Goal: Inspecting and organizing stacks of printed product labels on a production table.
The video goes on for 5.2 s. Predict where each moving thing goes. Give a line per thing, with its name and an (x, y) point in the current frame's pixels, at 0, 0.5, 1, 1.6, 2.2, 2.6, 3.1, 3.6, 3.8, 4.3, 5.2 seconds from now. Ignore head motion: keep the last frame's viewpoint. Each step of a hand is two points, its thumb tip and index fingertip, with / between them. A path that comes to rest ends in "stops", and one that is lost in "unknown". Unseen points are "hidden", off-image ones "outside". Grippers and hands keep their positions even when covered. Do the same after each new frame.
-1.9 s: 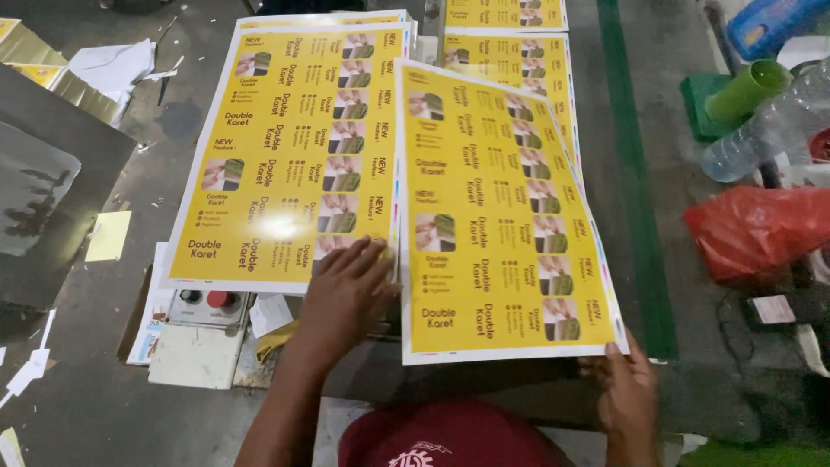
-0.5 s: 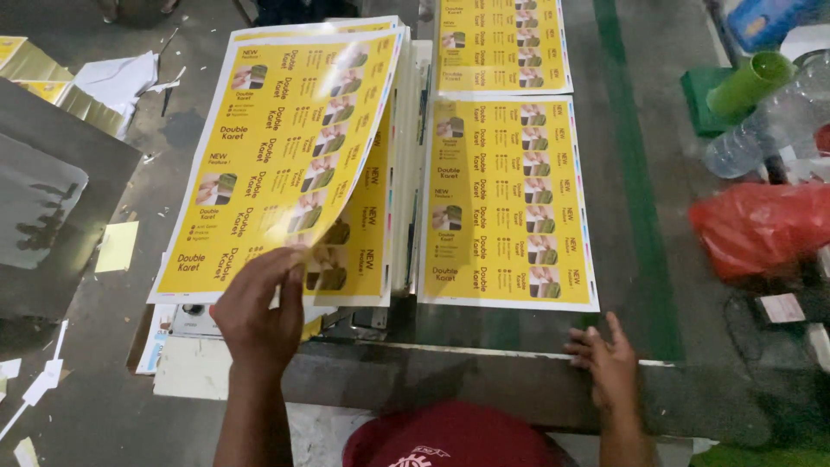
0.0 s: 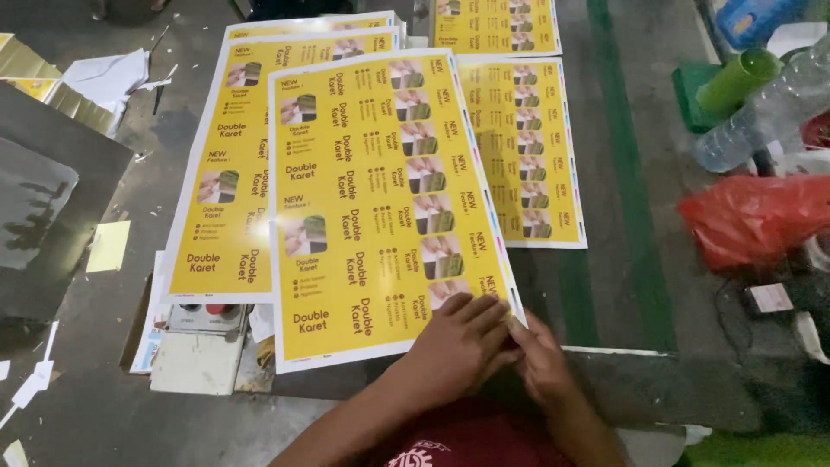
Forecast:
yellow printed label sheet: (383, 205) (501, 232) (530, 258) (502, 220) (488, 59) stops
yellow printed label sheet: (240, 169) (240, 169) (290, 154) (294, 160) (278, 151) (386, 174) (510, 216) (510, 252) (499, 239) (504, 84) (504, 84)
yellow printed label sheet: hidden hidden hidden hidden hidden (239, 172) (239, 172) (300, 165) (299, 167) (295, 170) (470, 227)
left hand: (506, 358)/(500, 328) (374, 313)/(364, 266) (339, 283)/(339, 269) (338, 275)/(333, 266) (265, 238)/(267, 246) (498, 326)/(490, 309) (405, 311)/(390, 265) (349, 287)/(347, 275) (349, 283)/(345, 274) (341, 284)/(340, 271) (410, 286)/(405, 265)
right hand: (517, 328)/(503, 306) (610, 344)/(619, 318) (629, 377)/(639, 352) (587, 324)/(593, 305) (569, 326)/(575, 304) (506, 332)/(490, 320) (602, 344)/(598, 331) (607, 371)/(604, 359) (588, 353)/(586, 342) (579, 315)/(588, 303) (580, 336)/(577, 324)

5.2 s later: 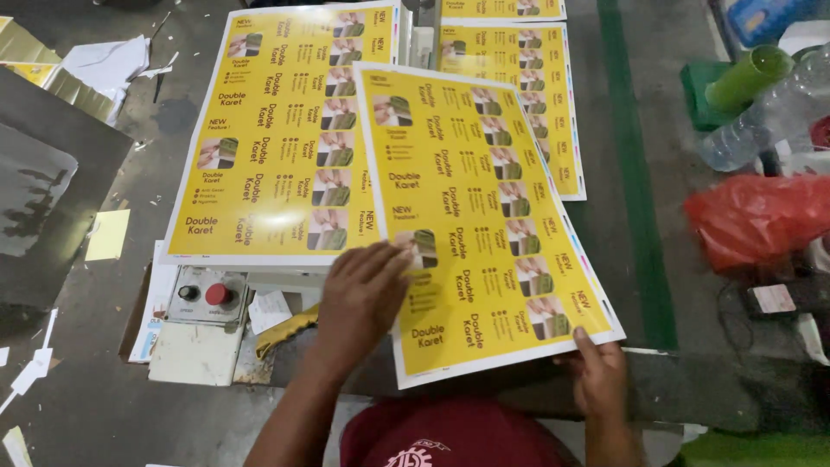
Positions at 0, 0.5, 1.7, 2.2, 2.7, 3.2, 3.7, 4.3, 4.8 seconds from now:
yellow printed label sheet: (473, 223) (530, 253) (506, 49) stops
yellow printed label sheet: (288, 130) (288, 130) (351, 169) (448, 202) (532, 246) (515, 240) (495, 61) stops
yellow printed label sheet: hidden hidden (284, 131) (284, 131) (284, 131) (305, 138) (297, 145) (394, 190) (503, 228)
left hand: (411, 281)/(406, 260) (355, 271)/(344, 249) (440, 290)/(440, 279) (457, 308)/(449, 277) (363, 281)/(351, 247) (350, 251)/(345, 247) (310, 232)/(313, 231) (516, 334)/(508, 309) (397, 316)/(378, 256)
right hand: (580, 333)/(577, 322) (610, 365)/(606, 363) (532, 326)/(528, 302) (564, 318)/(556, 305) (625, 368)/(619, 361) (594, 368)/(591, 363) (584, 315)/(591, 306) (529, 314)/(517, 298) (618, 346)/(617, 332)

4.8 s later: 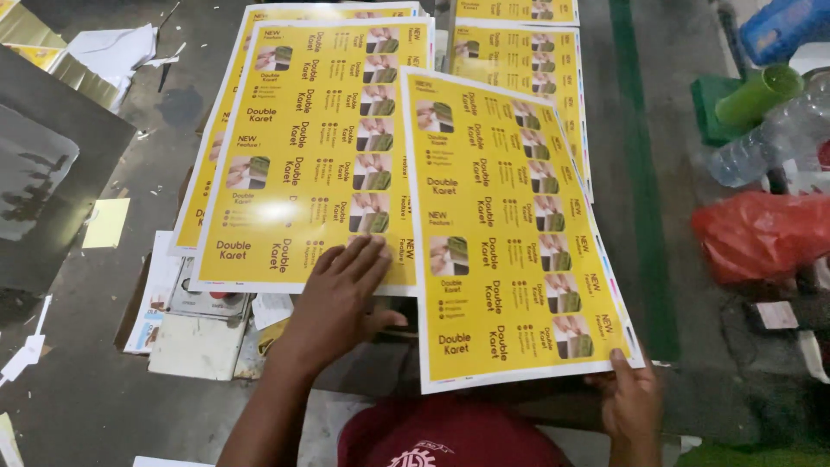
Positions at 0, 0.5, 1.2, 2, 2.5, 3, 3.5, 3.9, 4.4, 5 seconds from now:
yellow printed label sheet: (512, 233) (536, 266) (516, 208) (536, 70) (536, 70) (536, 70) (536, 70) (536, 70) (536, 70) hidden
yellow printed label sheet: (318, 153) (322, 149) (327, 159) (462, 197) (540, 260) (536, 265) (524, 220) (530, 70) stops
yellow printed label sheet: hidden hidden hidden (297, 130) (297, 130) (324, 128) (311, 133) (390, 214) (441, 227) (542, 265)
left hand: (403, 316)/(386, 255) (357, 264)/(355, 255) (366, 267)/(365, 258) (477, 328)/(473, 295) (375, 269)/(365, 236) (353, 233)/(350, 230) (343, 231)/(340, 225) (470, 319)/(467, 309) (433, 303)/(429, 273) (348, 262)/(347, 245)
right hand: (618, 355)/(618, 342) (626, 382)/(626, 369) (590, 319)/(599, 311) (564, 330)/(556, 320) (614, 375)/(609, 370) (595, 383)/(589, 379) (573, 329)/(572, 320) (536, 345)/(534, 318) (572, 333)/(563, 323) (649, 388)/(645, 377)

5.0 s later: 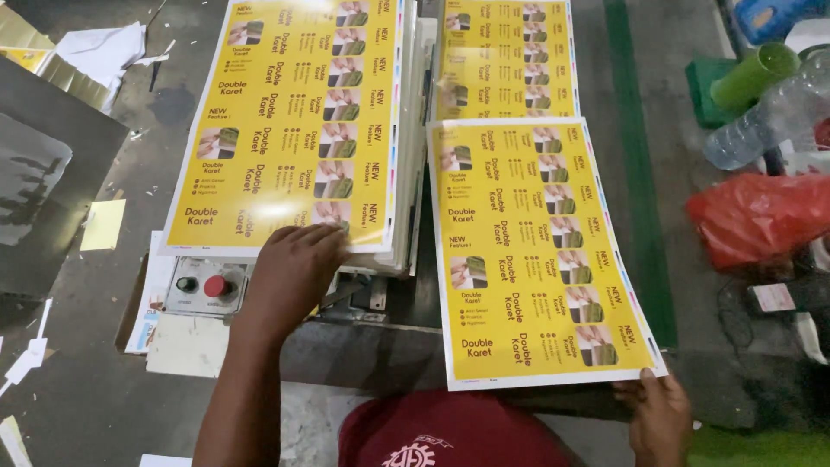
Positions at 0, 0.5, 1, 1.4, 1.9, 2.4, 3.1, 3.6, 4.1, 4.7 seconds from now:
yellow printed label sheet: (534, 253) (515, 245) (564, 28) stops
yellow printed label sheet: (292, 123) (288, 119) (274, 120) (364, 170) (451, 211) (547, 263) (532, 224) (593, 52) stops
yellow printed label sheet: hidden hidden hidden (219, 145) (219, 145) (292, 142) (301, 162) (336, 344) (440, 309) (549, 258)
left hand: (342, 256)/(340, 239) (311, 223)/(308, 225) (281, 213)/(275, 215) (465, 293)/(457, 286) (425, 302)/(428, 279) (334, 263)/(335, 245) (329, 260)/(327, 254) (400, 314)/(401, 302) (481, 364)/(479, 336) (378, 274)/(344, 232)
right hand: (648, 374)/(644, 364) (602, 366)/(604, 353) (593, 317)/(613, 304) (526, 320)/(521, 293) (578, 323)/(576, 315) (640, 378)/(635, 377) (589, 310)/(585, 307) (533, 316)/(535, 293) (519, 325)/(509, 312) (618, 379)/(617, 366)

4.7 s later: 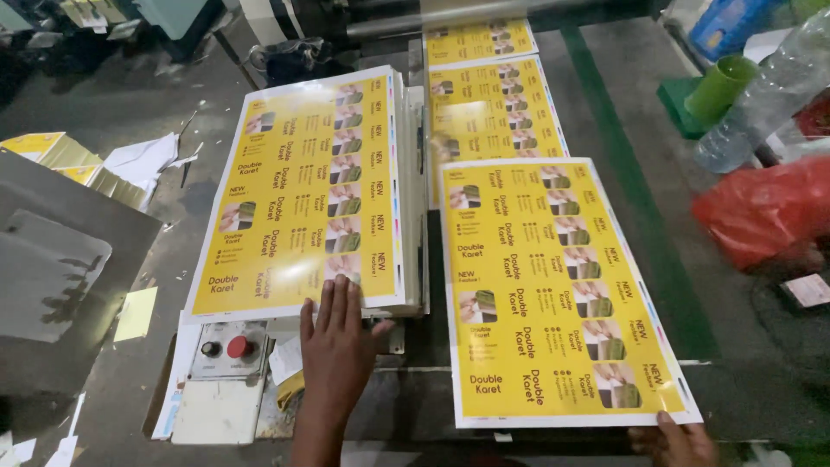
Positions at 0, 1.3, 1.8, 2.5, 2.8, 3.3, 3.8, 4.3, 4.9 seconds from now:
yellow printed label sheet: (551, 288) (513, 136) (513, 136) (513, 136) (513, 136) (513, 136) (513, 136) (513, 136) hidden
yellow printed label sheet: (305, 192) (385, 246) (473, 269) (547, 309) (529, 293) (514, 244) (492, 120) stops
yellow printed label sheet: hidden (264, 199) (264, 199) (264, 199) (313, 192) (294, 201) (421, 257) (519, 288) (542, 307)
left hand: (387, 325)/(350, 288) (472, 359)/(469, 346) (444, 351)/(431, 312) (364, 302)/(347, 278) (338, 285)/(337, 281) (338, 292)/(337, 283) (520, 400)/(519, 375) (389, 306)/(358, 269) (358, 299)/(350, 278)
right hand: (664, 418)/(660, 402) (539, 372)/(529, 348) (599, 375)/(591, 367) (655, 427)/(649, 424) (624, 412)/(619, 408) (598, 356)/(602, 340) (537, 373)/(524, 368) (638, 402)/(630, 396) (659, 431)/(655, 429)

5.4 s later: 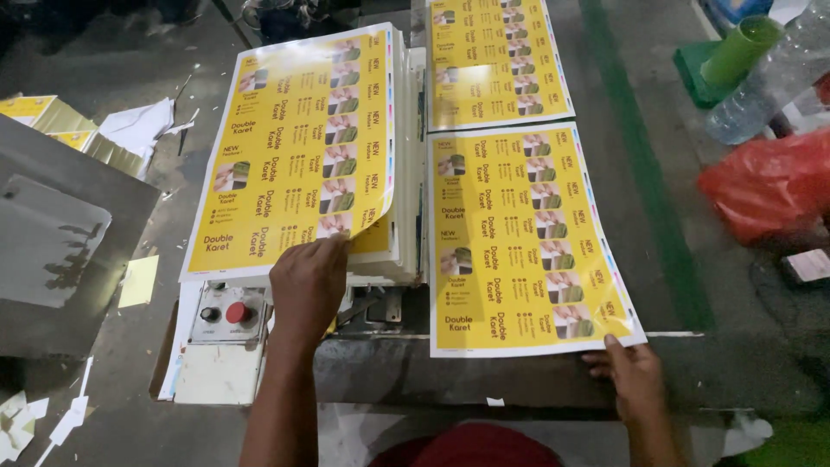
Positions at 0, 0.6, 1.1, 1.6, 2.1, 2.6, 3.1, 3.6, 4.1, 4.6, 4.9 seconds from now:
yellow printed label sheet: (525, 236) (491, 63) (491, 63) (491, 63) (491, 63) (491, 63) (491, 63) (491, 63) hidden hidden hidden
yellow printed label sheet: (298, 149) (375, 212) (469, 246) (551, 274) (531, 260) (515, 209) (503, 80) stops
yellow printed label sheet: hidden (295, 149) (295, 149) (295, 149) (302, 148) (291, 150) (406, 221) (495, 254) (555, 279) (525, 252) (519, 219)
yellow printed label sheet: hidden hidden hidden hidden hidden hidden (269, 152) (269, 152) (269, 152) (313, 136) (300, 144)
left hand: (340, 247)/(339, 246) (477, 335)/(476, 318) (449, 323)/(439, 285) (380, 281)/(342, 242) (332, 252)/(335, 247) (330, 249)/(330, 247) (511, 352)/(508, 327) (387, 268)/(373, 240) (376, 270)/(356, 242) (343, 235)/(340, 234) (316, 229)/(309, 229)
right hand: (612, 340)/(608, 339) (541, 352)/(534, 328) (606, 350)/(597, 341) (670, 402)/(665, 395) (631, 380)/(626, 381) (605, 319)/(608, 311) (540, 349)/(521, 338) (632, 360)/(623, 352) (671, 401)/(666, 396) (615, 372)/(610, 368) (599, 323)/(595, 315)

